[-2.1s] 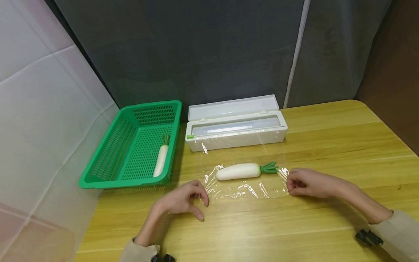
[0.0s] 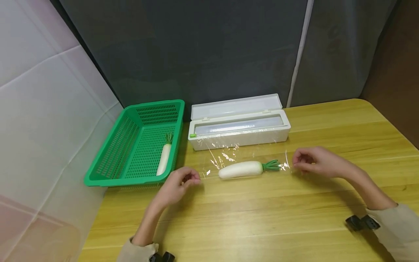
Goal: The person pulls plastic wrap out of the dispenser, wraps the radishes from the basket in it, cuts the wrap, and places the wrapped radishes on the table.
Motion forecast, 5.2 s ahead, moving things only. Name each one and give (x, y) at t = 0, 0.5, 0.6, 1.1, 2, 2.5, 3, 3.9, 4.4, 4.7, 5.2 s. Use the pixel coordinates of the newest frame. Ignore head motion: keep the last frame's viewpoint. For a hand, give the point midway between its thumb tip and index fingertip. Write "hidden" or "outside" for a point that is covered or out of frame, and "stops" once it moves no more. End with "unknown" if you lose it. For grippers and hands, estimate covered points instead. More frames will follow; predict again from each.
left hand: (190, 181) (190, 170) (190, 168) (192, 162) (195, 160) (197, 164) (198, 165) (201, 171) (201, 169) (197, 161) (192, 147)
right hand: (284, 166) (283, 160) (283, 159) (282, 157) (278, 155) (278, 159) (277, 161) (275, 164) (276, 161) (277, 156) (271, 147)

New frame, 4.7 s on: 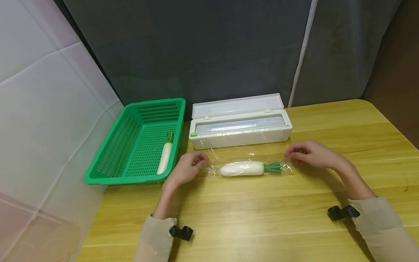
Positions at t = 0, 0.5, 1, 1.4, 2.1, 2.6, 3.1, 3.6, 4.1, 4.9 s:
left hand: (198, 160) (193, 146) (192, 137) (190, 134) (190, 134) (194, 135) (193, 133) (194, 131) (196, 131) (193, 135)
right hand: (278, 156) (273, 148) (265, 145) (253, 143) (228, 136) (208, 135) (196, 135) (197, 133) (196, 130) (188, 137)

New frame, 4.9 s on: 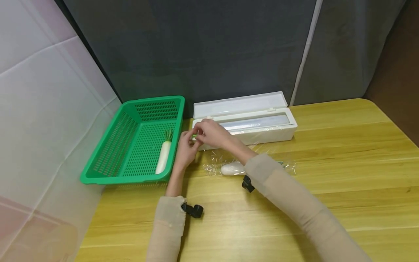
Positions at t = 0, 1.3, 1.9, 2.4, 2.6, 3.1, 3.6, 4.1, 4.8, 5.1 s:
green sliding cutter tab: (195, 135) (196, 135) (198, 135) (209, 134) (212, 133) (220, 133) (228, 132) (231, 131) (238, 130) (240, 130)
right hand: (187, 135) (191, 134) (194, 135) (202, 134) (204, 134) (212, 133) (220, 131) (223, 131) (229, 130) (231, 130)

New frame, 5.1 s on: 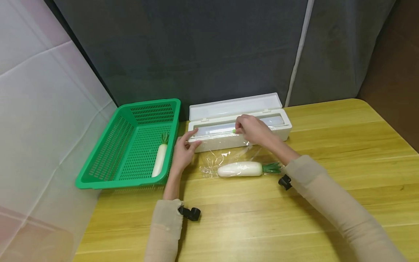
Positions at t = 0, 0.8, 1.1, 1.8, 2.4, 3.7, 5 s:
green sliding cutter tab: (235, 131) (239, 130) (240, 130) (243, 130) (248, 129) (256, 128) (264, 127)
right hand: (227, 131) (232, 131) (233, 130) (235, 130) (240, 129) (248, 128) (256, 127)

